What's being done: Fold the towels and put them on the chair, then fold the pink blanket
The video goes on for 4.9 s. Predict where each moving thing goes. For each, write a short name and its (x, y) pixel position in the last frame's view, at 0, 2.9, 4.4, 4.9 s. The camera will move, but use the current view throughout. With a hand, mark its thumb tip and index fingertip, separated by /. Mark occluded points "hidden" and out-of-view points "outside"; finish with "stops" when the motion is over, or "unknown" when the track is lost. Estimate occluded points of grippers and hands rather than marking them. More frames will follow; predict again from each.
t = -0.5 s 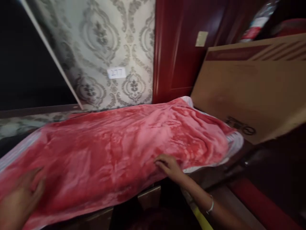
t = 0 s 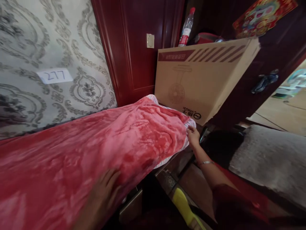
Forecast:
pink fleece blanket: (81, 163) (90, 163) (96, 144) (95, 141)
left hand: (115, 185)/(118, 174) (96, 155)/(99, 148) (127, 129)/(126, 124) (127, 129)/(125, 124)

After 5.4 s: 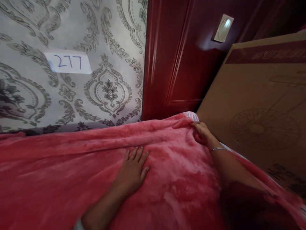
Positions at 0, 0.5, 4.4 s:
pink fleece blanket: (84, 188) (78, 198) outside
left hand: (148, 167)/(148, 152) (142, 159)/(144, 156) outside

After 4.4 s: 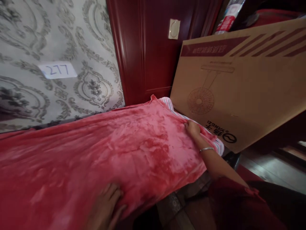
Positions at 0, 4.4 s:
pink fleece blanket: (76, 176) (77, 209)
right hand: (185, 124)/(185, 124) (114, 209)/(108, 208)

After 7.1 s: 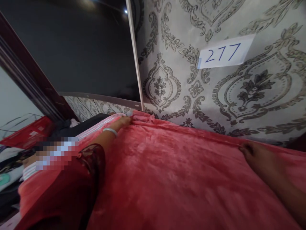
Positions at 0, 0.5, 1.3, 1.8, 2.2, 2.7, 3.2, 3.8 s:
pink fleece blanket: (184, 185) (186, 183) (183, 183) (184, 186) (178, 182) (184, 172) (189, 177) (191, 178)
left hand: (135, 123)/(134, 119) (128, 119)/(127, 118) (116, 121)/(113, 120) (110, 118)/(107, 118) (161, 132)/(161, 134) (210, 160)/(207, 144) (210, 159)/(207, 143) (207, 160)/(209, 145)
right hand: (239, 147)/(240, 149) (242, 147)/(241, 148) (242, 148)/(243, 149) (243, 146)/(241, 147) (242, 141)/(236, 141) (250, 137)/(240, 131) unknown

